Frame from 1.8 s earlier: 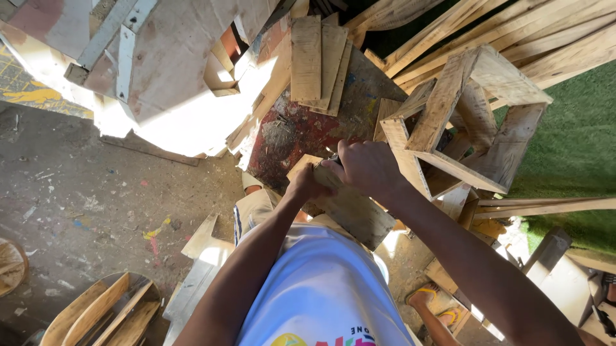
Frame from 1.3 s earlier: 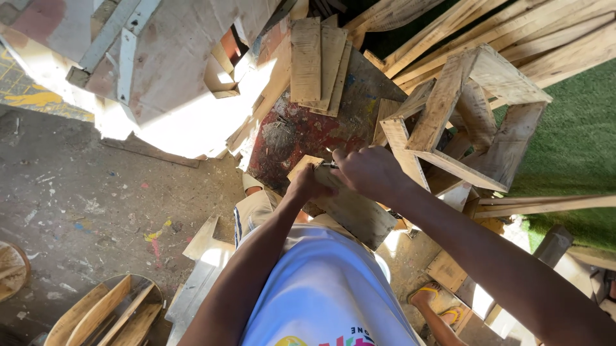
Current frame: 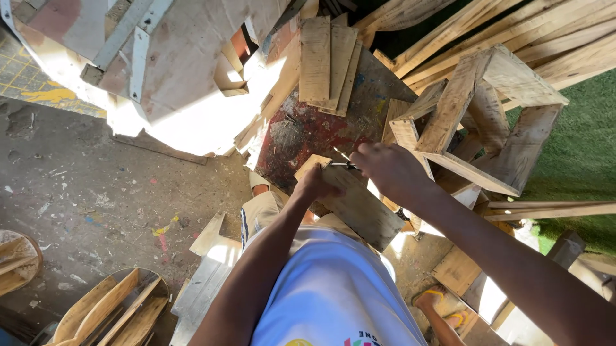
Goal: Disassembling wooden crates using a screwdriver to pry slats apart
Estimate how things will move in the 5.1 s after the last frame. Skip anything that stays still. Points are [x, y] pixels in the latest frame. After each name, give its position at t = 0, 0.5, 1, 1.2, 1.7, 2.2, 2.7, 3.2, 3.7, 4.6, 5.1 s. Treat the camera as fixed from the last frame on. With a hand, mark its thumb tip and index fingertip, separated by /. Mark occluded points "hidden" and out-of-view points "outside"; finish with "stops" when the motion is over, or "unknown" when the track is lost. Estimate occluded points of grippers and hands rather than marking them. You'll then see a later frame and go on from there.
black-handled screwdriver: [348, 165] [334, 163] [340, 162] [342, 162] [344, 164] [329, 166] [330, 166] [329, 168] hidden hidden hidden
right hand: [362, 174]/[361, 159] [346, 168]/[341, 153] [339, 169]/[342, 168] [348, 164]/[354, 162] [352, 167]/[352, 160] [328, 163]/[335, 148] [336, 169]/[339, 158] [330, 164]/[338, 144] [328, 166]/[340, 158] [345, 179]/[340, 167] [333, 168]/[327, 151]

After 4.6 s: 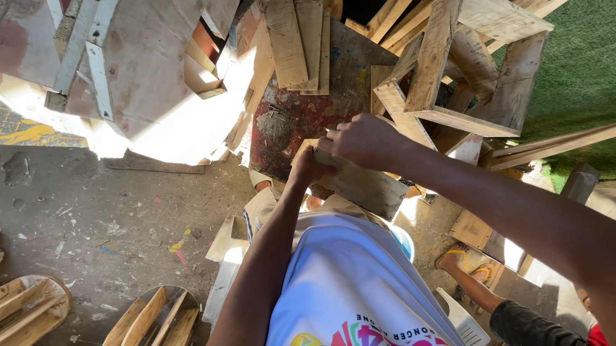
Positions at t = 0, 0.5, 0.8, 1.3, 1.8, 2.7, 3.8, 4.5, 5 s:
wooden crate section of joined slats: [356, 181] [357, 182] [358, 181] [360, 180] [359, 179] [345, 178] [343, 177] [338, 173] [338, 171]
left hand: [342, 172]/[321, 155] [342, 172]/[320, 156] [341, 173]/[319, 157] [341, 173]/[320, 156] [342, 172]/[318, 150] [337, 172]/[315, 147] stops
right hand: [338, 152]/[331, 141] [324, 143]/[315, 128] [322, 147]/[324, 129] [330, 138]/[341, 119] [335, 148]/[329, 126] [326, 144]/[333, 126] [339, 151]/[335, 139] [346, 153]/[349, 150] [342, 150]/[345, 145]

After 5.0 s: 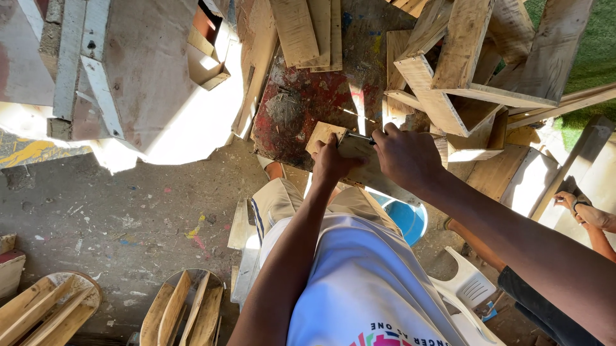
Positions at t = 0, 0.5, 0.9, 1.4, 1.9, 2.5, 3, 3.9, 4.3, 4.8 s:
black-handled screwdriver: [370, 140] [370, 142] [358, 136] [356, 136] [357, 137] [352, 136] [364, 138] [358, 137] [369, 136] [371, 134]
right hand: [378, 147]/[380, 141] [379, 149]/[380, 142] [369, 138]/[364, 121] [380, 144]/[372, 131] [369, 150]/[372, 137] [363, 148]/[366, 145] [365, 142]/[377, 138] [367, 148]/[371, 142] [376, 140]/[388, 133] [378, 142]/[383, 136]

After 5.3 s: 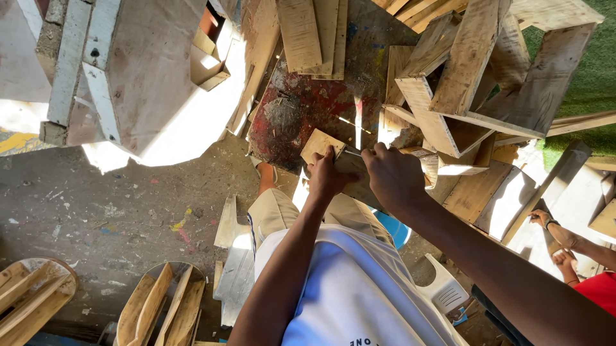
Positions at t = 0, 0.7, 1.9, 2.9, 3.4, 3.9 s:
black-handled screwdriver: [361, 155] [364, 156] [362, 153] [347, 152] [360, 154] [364, 156]
wooden crate section of joined slats: [357, 177] [362, 180] [371, 185] [366, 185] [356, 174] [365, 180]
right hand: [373, 166]/[372, 161] [371, 164]/[374, 156] [365, 158]/[376, 142] [366, 159]/[368, 158] [369, 170]/[374, 160] [369, 151]/[381, 165]

